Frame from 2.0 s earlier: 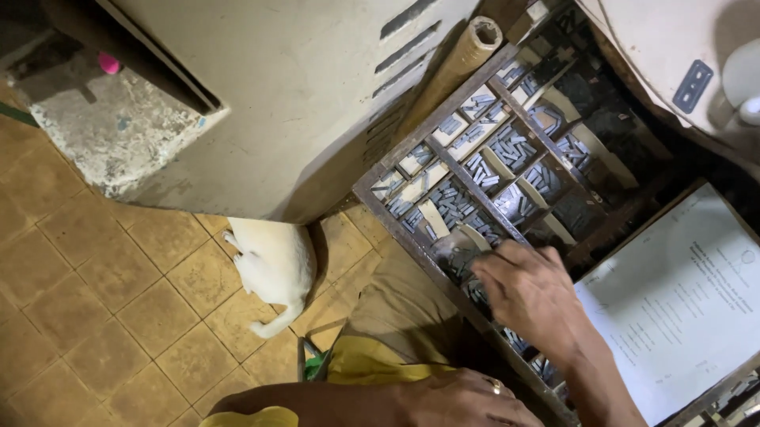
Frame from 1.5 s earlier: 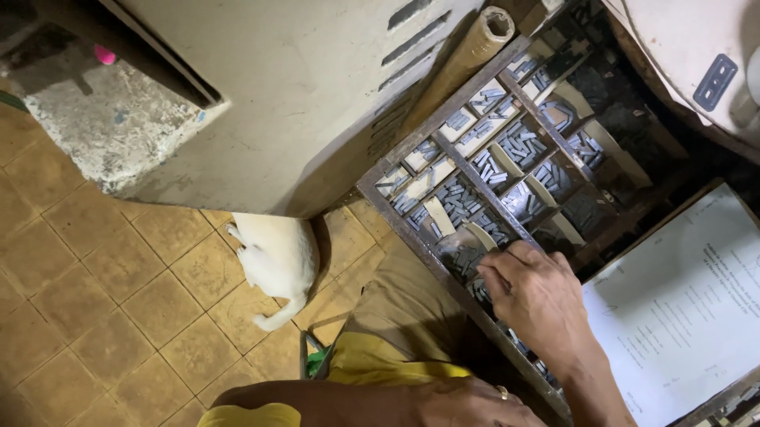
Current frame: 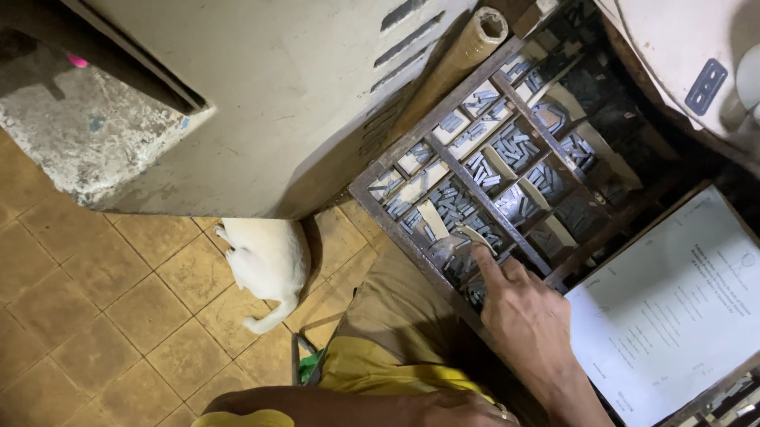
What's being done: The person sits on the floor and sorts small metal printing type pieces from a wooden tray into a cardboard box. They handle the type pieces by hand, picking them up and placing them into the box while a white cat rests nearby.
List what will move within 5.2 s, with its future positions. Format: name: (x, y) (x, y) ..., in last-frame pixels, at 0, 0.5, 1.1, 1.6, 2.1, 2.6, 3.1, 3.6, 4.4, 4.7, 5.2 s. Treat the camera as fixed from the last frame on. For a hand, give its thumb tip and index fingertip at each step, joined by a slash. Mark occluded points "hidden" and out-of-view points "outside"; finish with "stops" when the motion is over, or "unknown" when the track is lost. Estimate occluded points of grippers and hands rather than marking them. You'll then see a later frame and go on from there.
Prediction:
small metal type piece: hidden hidden hidden (612, 369) outside outside outside outside outside outside outside
right hand: (503, 284)/(483, 246) (473, 262)/(476, 261) (470, 279)/(468, 285) (616, 379)/(628, 368) outside/(631, 420) outside/(595, 413) outside/(593, 416) outside/(607, 419) outside outside outside

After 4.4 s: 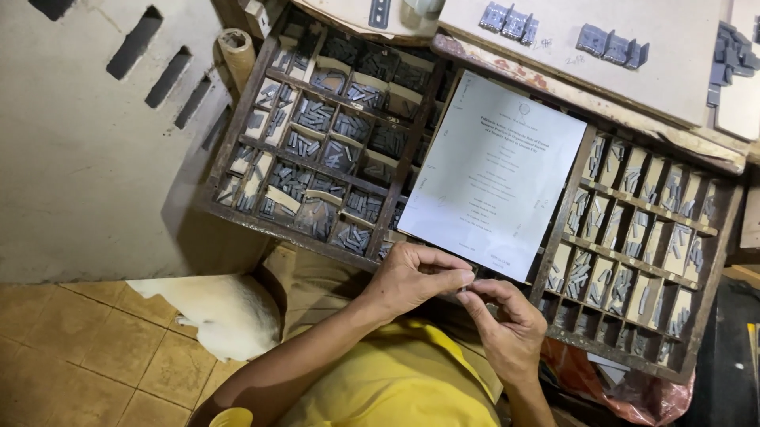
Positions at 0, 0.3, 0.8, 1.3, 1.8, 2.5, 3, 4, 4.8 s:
small metal type piece: (465, 287) (469, 292) (474, 289) (476, 294) (485, 294) (565, 177) (642, 63) hidden hidden
longer row of set metal type: (612, 46) (612, 46) (612, 46) (612, 46) (612, 46) (612, 46) (612, 46) (599, 43) outside
left hand: (470, 278)/(472, 269) (473, 284)/(476, 274) (473, 297)/(475, 273) (474, 299)/(476, 278) (483, 302)/(485, 277) (471, 279)/(482, 230) (415, 253)/(421, 220) (558, 11)/(549, 43) outside
right hand: (465, 297)/(471, 285) (466, 301)/(477, 287) (469, 306)/(479, 294) (471, 308)/(479, 296) (475, 308)/(482, 300) (536, 245)/(531, 244) (648, 78)/(643, 74) (626, 67)/(643, 29) (537, 10)/outside

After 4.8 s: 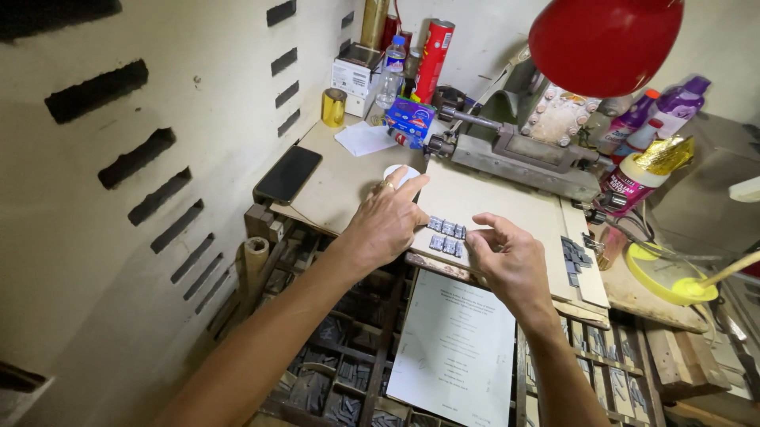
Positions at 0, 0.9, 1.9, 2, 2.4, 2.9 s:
left hand: (406, 215)/(426, 228) (403, 221)/(428, 224) (396, 224)/(427, 220) (395, 225)/(426, 220) (398, 230)/(428, 222) (389, 247)/(407, 213)
right hand: (467, 242)/(468, 220) (469, 240)/(470, 216) (476, 239)/(475, 210) (475, 240)/(473, 215) (472, 241)/(469, 220) (552, 244)/(544, 229)

